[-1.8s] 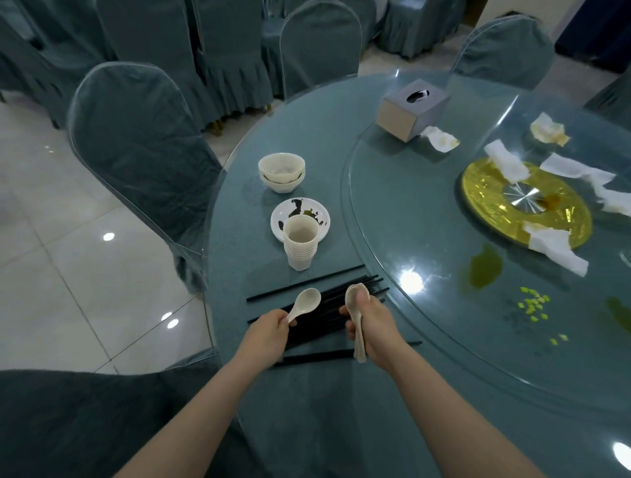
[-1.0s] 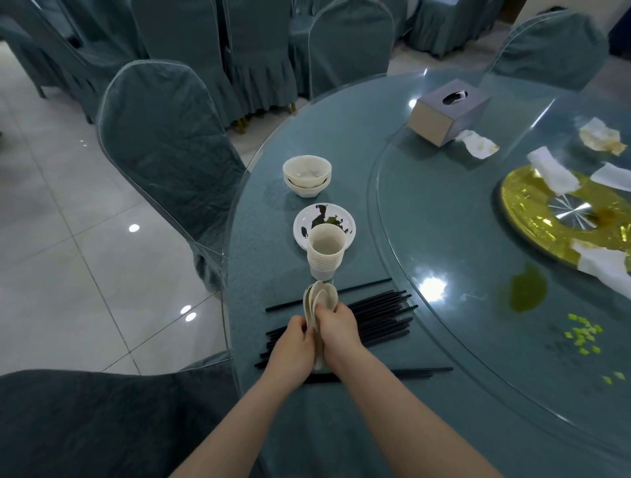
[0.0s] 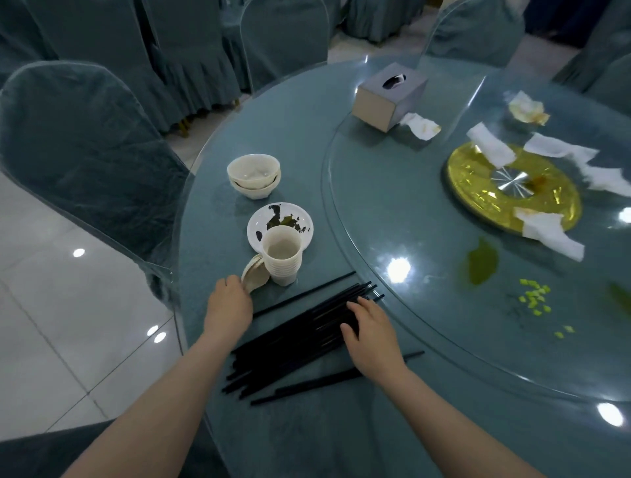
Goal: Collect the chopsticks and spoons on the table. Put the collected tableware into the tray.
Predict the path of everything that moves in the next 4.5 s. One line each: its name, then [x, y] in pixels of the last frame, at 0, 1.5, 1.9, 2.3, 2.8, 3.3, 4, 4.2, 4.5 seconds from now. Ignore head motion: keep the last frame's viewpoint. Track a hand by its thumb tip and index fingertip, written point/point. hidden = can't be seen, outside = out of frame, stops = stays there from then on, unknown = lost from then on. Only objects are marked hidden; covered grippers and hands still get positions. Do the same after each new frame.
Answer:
left hand: [239, 289]/[237, 290] outside outside outside outside outside outside outside outside
right hand: [344, 320]/[349, 298] outside outside outside outside unknown

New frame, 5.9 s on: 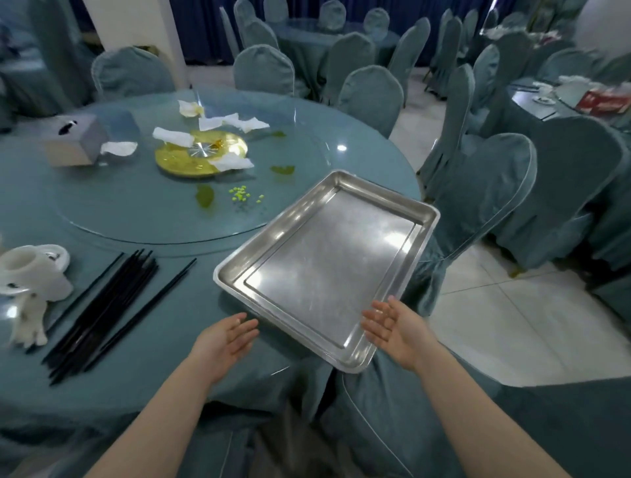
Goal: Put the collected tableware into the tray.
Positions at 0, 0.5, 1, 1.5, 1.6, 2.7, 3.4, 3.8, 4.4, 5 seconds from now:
bunch of black chopsticks: [104, 313] [104, 313] [107, 298] [106, 309] [113, 311] [136, 328] [229, 265] [279, 254] stops
left hand: [239, 321]/[247, 315] [111, 332]/[120, 322] [93, 338]/[57, 320] [128, 316]/[67, 302] [125, 316]/[77, 307] [125, 339]/[109, 337] [168, 302]/[156, 273] [219, 259]/[207, 250] [171, 264]/[168, 259] [76, 280]/[80, 268]
right hand: [385, 299]/[368, 307] [234, 292]/[233, 294] [170, 291]/[130, 269] [134, 290]/[90, 278] [137, 288]/[98, 282] [148, 301]/[140, 301] [263, 258]/[251, 251] [299, 248]/[294, 247] [286, 243]/[273, 239] [180, 248]/[171, 240]

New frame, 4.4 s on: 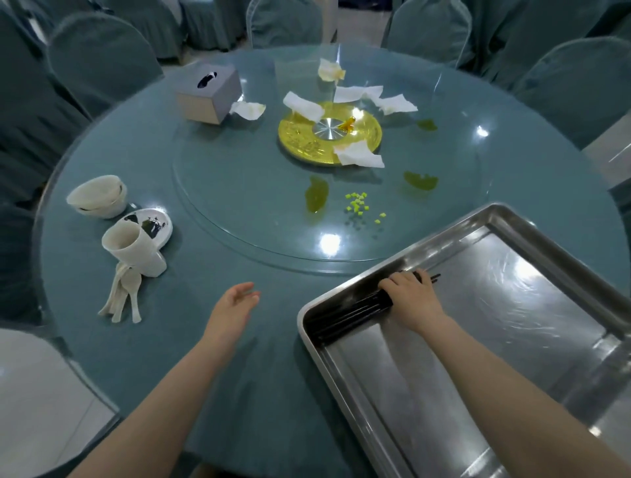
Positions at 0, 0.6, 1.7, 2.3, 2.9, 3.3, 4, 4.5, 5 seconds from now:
bunch of white spoons: [123, 293] [123, 293] [141, 280] [270, 269] [402, 308] [415, 304] stops
stack of white cups: [134, 248] [134, 248] [203, 246] [379, 258] [495, 271] [486, 264] stops
small dirty white plate: [147, 228] [147, 228] [147, 228] [147, 228] [147, 228] [147, 228] [147, 228] [147, 228] [171, 244]
left hand: [256, 297]/[255, 285] [162, 280]/[169, 267] [130, 282]/[131, 280] [273, 265]/[276, 255] [404, 303]/[411, 289] [419, 307]/[410, 288] [214, 255]/[216, 238] [99, 245]/[97, 232] [80, 201]/[83, 215]
right hand: [398, 300]/[381, 286] [271, 270]/[266, 255] [186, 263]/[202, 237] [359, 273]/[388, 253] [472, 273]/[506, 264] [459, 281]/[485, 269] [306, 265]/[307, 252] [166, 245]/[180, 239] [181, 248]/[186, 242]

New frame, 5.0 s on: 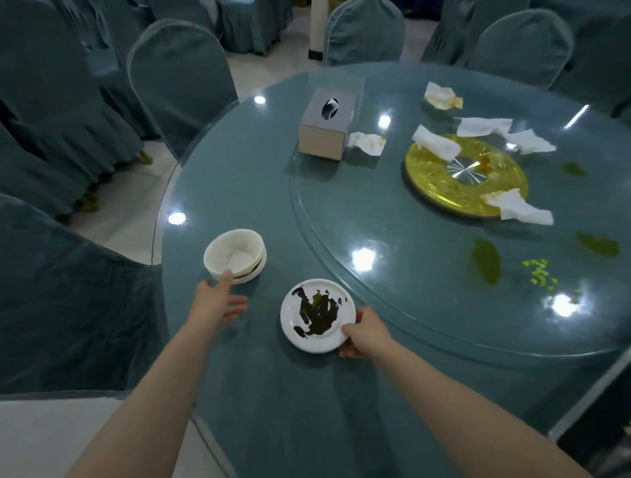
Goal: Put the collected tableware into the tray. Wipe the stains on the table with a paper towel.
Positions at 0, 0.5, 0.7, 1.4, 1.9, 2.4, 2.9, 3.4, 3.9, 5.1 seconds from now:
stack of white bowls: [236, 255] [254, 260] [306, 263] [551, 376] outside outside outside outside hidden hidden
small dirty white plate: [318, 315] [397, 315] [433, 305] outside outside outside stops
glass turntable with gold centre: [466, 171] [466, 171] [466, 171] [466, 171] [466, 171] [466, 171] [466, 171] [466, 171] [470, 170] [497, 172]
grey tissue box: [327, 123] [327, 123] [327, 123] [327, 123] [327, 123] [327, 123] [327, 123] [327, 123] [327, 123] [384, 231]
left hand: [228, 269]/[219, 279] [244, 282]/[245, 276] [291, 288]/[296, 279] [540, 392]/[534, 371] outside outside [575, 425]/[574, 411] [451, 349]/[455, 339] [402, 279]/[387, 249] [414, 287]/[417, 254]
right hand: [349, 331]/[349, 320] [431, 339]/[433, 325] [467, 336]/[471, 323] outside outside outside outside [567, 351]/[559, 326] [528, 327]/[520, 302] [509, 326]/[506, 299]

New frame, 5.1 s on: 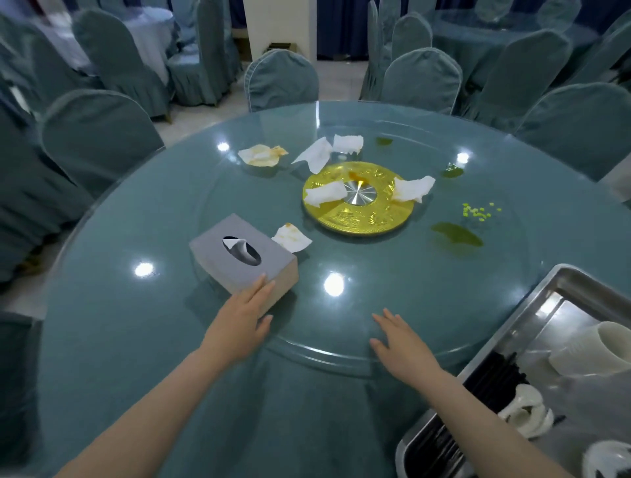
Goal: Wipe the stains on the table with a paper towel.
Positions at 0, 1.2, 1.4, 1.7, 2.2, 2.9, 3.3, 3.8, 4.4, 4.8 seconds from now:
grey tissue box: [244, 262] [316, 120] stops
small crumpled white tissue: [291, 238] [392, 270] [369, 241] hidden hidden hidden hidden hidden hidden hidden
folded white tissue: [325, 193] [325, 193] [358, 194] [375, 203] [388, 240] [287, 232] [363, 250] [376, 231] [351, 230] [362, 221]
yellow-stained crumpled tissue: [261, 155] [250, 224] [269, 237] [292, 246] [319, 229] [235, 224] [247, 236] [249, 226] [217, 237] [226, 244]
long white tissue: [314, 155] [314, 155] [314, 155] [314, 155] [322, 198] [248, 198] [248, 214] [256, 211] [224, 230] [222, 234]
square white tissue: [348, 144] [348, 144] [348, 144] [348, 144] [348, 144] [294, 220] [361, 247] [361, 233] [343, 237] [352, 223]
left hand: [268, 313]/[271, 280] [267, 257]/[263, 232] [266, 260]/[265, 236] [271, 268]/[285, 258] [315, 247]/[316, 237] [225, 246]/[233, 239] [238, 260]/[249, 252] [237, 251]/[250, 242] [205, 261]/[219, 249] [235, 262]/[231, 247]
right hand: [371, 337]/[374, 310] [386, 252]/[387, 246] [370, 221]/[360, 215] [369, 227]/[365, 212] [403, 270]/[383, 255] [289, 254]/[290, 237] [381, 269]/[372, 263] [395, 247]/[378, 232] [363, 238]/[355, 231] [373, 231]/[364, 210]

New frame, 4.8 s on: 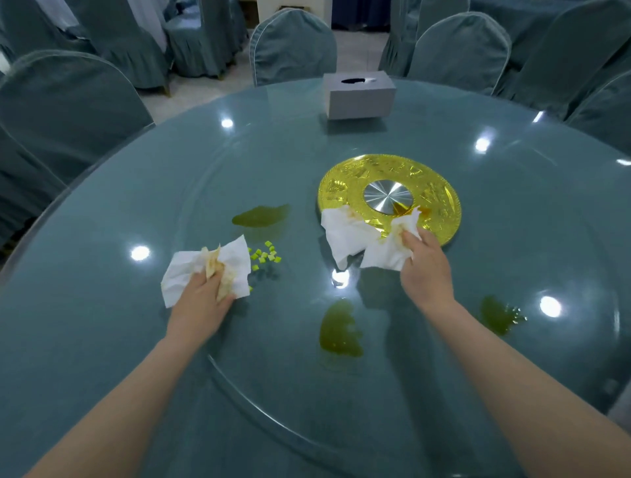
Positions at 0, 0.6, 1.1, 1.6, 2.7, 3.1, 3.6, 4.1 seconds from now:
folded white tissue: [399, 241] [367, 238] [396, 248] outside outside outside stops
yellow-stained crumpled tissue: [216, 269] [231, 292] [256, 289] [420, 395] outside outside stops
long white tissue: [205, 272] [225, 295] [262, 299] [437, 425] outside outside stops
square white tissue: [388, 248] [369, 244] [396, 261] outside outside outside stops
white tissue with stained edge: [346, 235] [347, 234] [381, 254] outside outside outside stops
green vegetable scraps: [264, 255] [264, 255] [264, 255] [264, 255] [264, 255] [264, 255] [264, 255] [277, 289]
left hand: [229, 291]/[224, 269] [242, 313]/[239, 292] [249, 317]/[263, 299] [402, 439]/[428, 419] outside [427, 458]/[438, 415] [268, 351]/[235, 299] [262, 359]/[222, 307]
right hand: [416, 260]/[404, 228] [347, 265]/[354, 243] [423, 271]/[402, 256] outside outside [550, 440]/[549, 400] [330, 336]/[338, 301] [260, 309]/[277, 262]

